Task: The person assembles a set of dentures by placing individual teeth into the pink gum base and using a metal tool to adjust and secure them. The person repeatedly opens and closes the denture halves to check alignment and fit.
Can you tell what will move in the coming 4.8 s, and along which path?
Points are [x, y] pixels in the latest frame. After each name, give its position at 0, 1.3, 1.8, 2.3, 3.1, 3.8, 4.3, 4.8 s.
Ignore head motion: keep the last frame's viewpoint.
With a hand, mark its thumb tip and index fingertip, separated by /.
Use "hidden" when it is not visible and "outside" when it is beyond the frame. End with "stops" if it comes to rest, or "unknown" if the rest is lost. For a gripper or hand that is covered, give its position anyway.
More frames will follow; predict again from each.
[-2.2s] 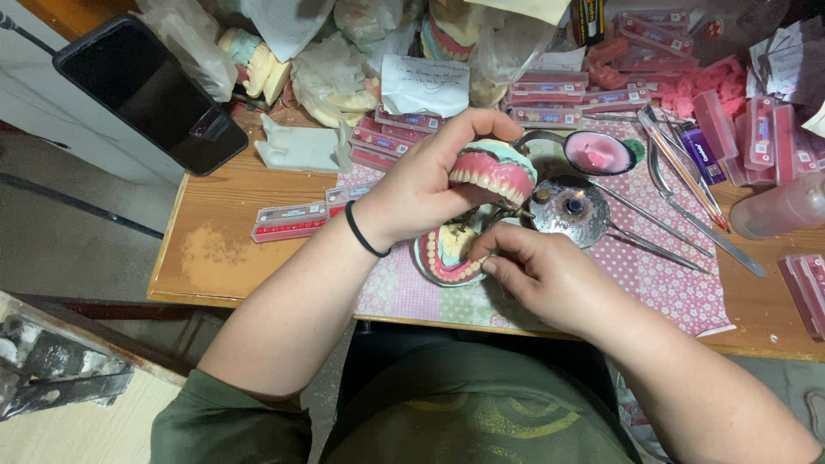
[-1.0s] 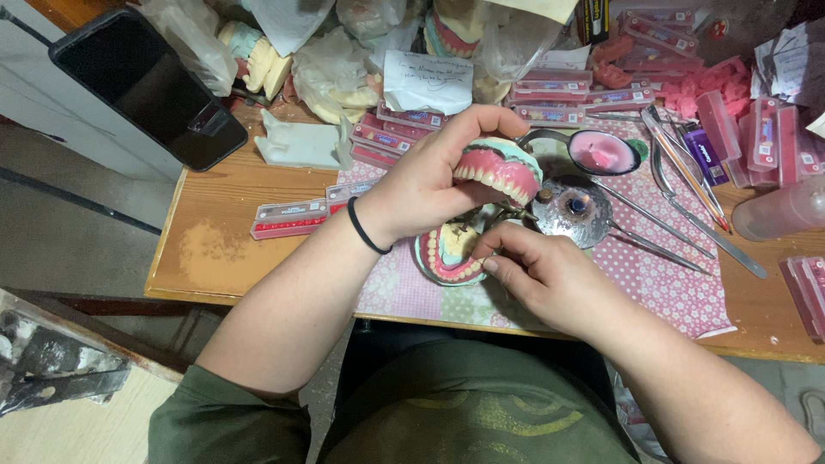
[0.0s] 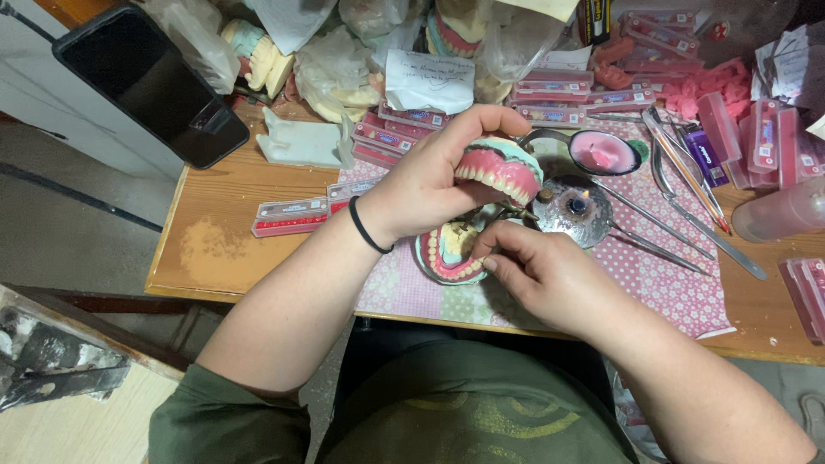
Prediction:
metal wax carving tool: [661, 251] [661, 251] [661, 251] [661, 251] [661, 251] [661, 251] [654, 248] [692, 243]
right hand: [489, 263]/[479, 261] [488, 267]/[474, 257] [487, 268]/[475, 258] [494, 270]/[478, 253] [487, 269]/[469, 258] [486, 267]/[474, 262] [642, 235]/[661, 225] [698, 241]/[673, 224]

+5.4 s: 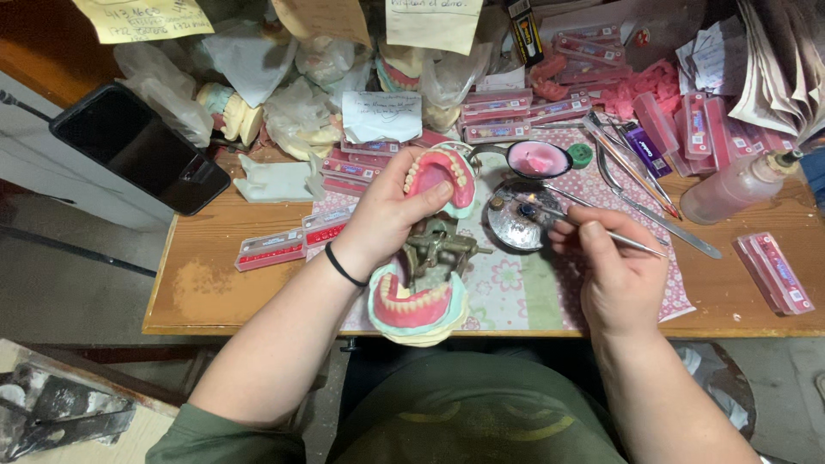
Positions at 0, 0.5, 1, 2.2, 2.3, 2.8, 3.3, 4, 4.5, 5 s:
denture casts on metal articulator: [432, 251] [426, 278] [418, 277] [403, 268] stops
metal wax carving tool: [598, 231] [604, 225] [593, 226] [592, 228] [592, 228] [591, 229] [588, 230] [588, 229] [588, 232] [530, 264]
left hand: [450, 183]/[440, 160] [460, 219]/[458, 208] [461, 227]/[457, 225] [455, 232]/[459, 235] [456, 231]/[458, 236] [455, 233]/[459, 233] [455, 231]/[459, 236] [455, 232]/[461, 235] stops
right hand: [583, 224]/[573, 215] [607, 222]/[586, 215] [601, 226]/[584, 216] [604, 227]/[581, 222] [606, 228]/[581, 221] [603, 229]/[581, 223] [601, 229]/[581, 224] [602, 228]/[581, 224] [602, 230]/[581, 226] [546, 273]/[525, 263]

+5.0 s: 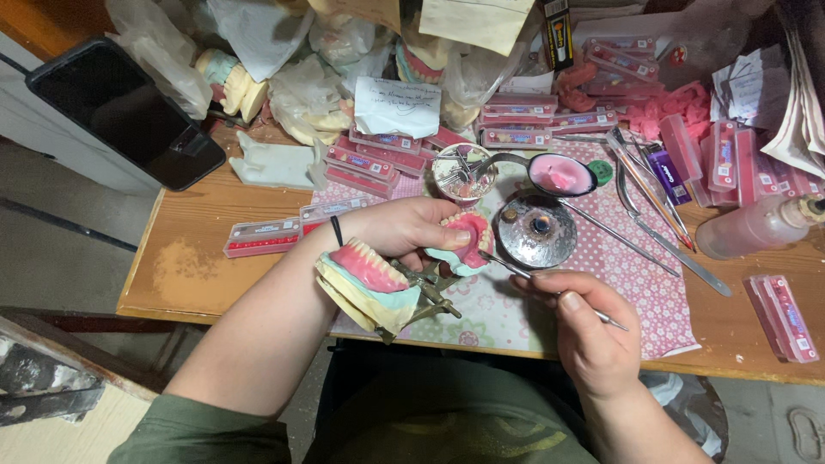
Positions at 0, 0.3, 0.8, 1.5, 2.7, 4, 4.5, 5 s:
metal wax carving tool: [554, 291] [549, 291] [549, 288] [549, 297] [558, 303] [550, 306] [644, 224] [627, 223]
right hand: [563, 298]/[540, 283] [558, 296]/[535, 286] [561, 294]/[539, 284] [563, 301]/[541, 290] [568, 310]/[545, 298] [555, 318]/[533, 304] [668, 220]/[643, 212] [647, 221]/[621, 209]

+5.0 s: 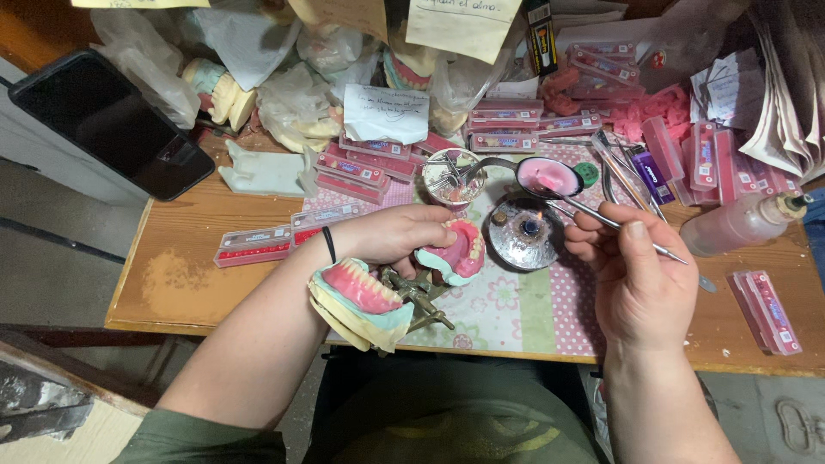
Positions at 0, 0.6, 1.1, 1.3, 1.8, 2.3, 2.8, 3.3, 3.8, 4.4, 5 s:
metal wax carving tool: [614, 224] [554, 286] [538, 303] [539, 307] [536, 299] [551, 301] [541, 310] [549, 301] [591, 275] [676, 244] [612, 275]
left hand: [454, 237]/[462, 240] [455, 238]/[464, 239] [454, 238]/[461, 242] [453, 239]/[462, 241] [454, 238]/[462, 242] [453, 239]/[463, 243] [452, 239]/[460, 243] [453, 239]/[463, 241] [452, 239]/[467, 228] [451, 237]/[463, 223] [450, 236]/[460, 219]
right hand: [632, 222]/[607, 211] [583, 292]/[558, 276] [552, 309]/[533, 296] [554, 316]/[538, 304] [551, 308]/[534, 296] [573, 310]/[551, 297] [560, 317]/[542, 305] [568, 310]/[547, 297] [599, 281]/[584, 262] [670, 237]/[657, 225] [611, 272]/[600, 262]

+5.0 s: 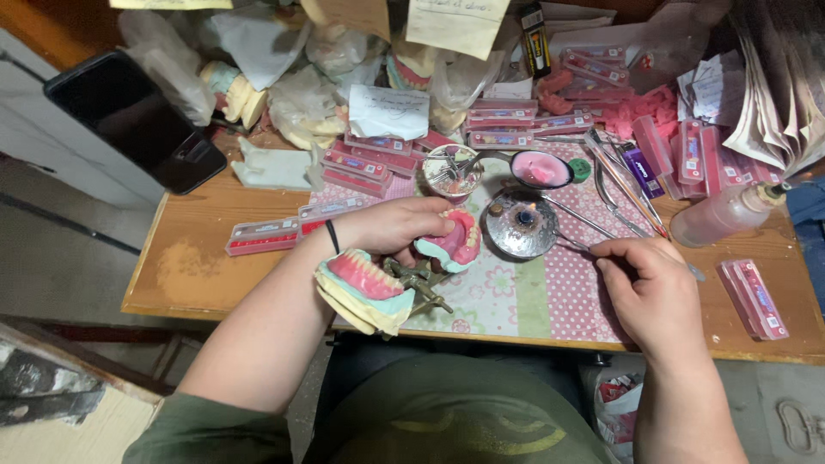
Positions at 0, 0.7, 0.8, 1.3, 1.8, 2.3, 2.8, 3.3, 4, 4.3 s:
denture casts on metal articulator: [402, 275] [321, 286] [285, 282] [228, 269] [244, 262] [255, 264] [351, 257] [384, 247] stops
metal wax carving tool: [603, 258] [585, 259] stops
left hand: [450, 226]/[460, 213] [370, 225]/[380, 230] [326, 218]/[352, 203] [256, 201]/[272, 202] [270, 201]/[283, 204] [273, 201]/[285, 202] [328, 186]/[332, 177] [346, 185]/[341, 166] stops
right hand: [605, 262]/[595, 252] [619, 248]/[628, 272] [598, 255]/[588, 262] [360, 232]/[345, 223] [366, 230]/[363, 221] [372, 218]/[364, 212] [392, 195]/[387, 165] [399, 187]/[400, 168] [410, 186]/[409, 167] [404, 189]/[404, 178]

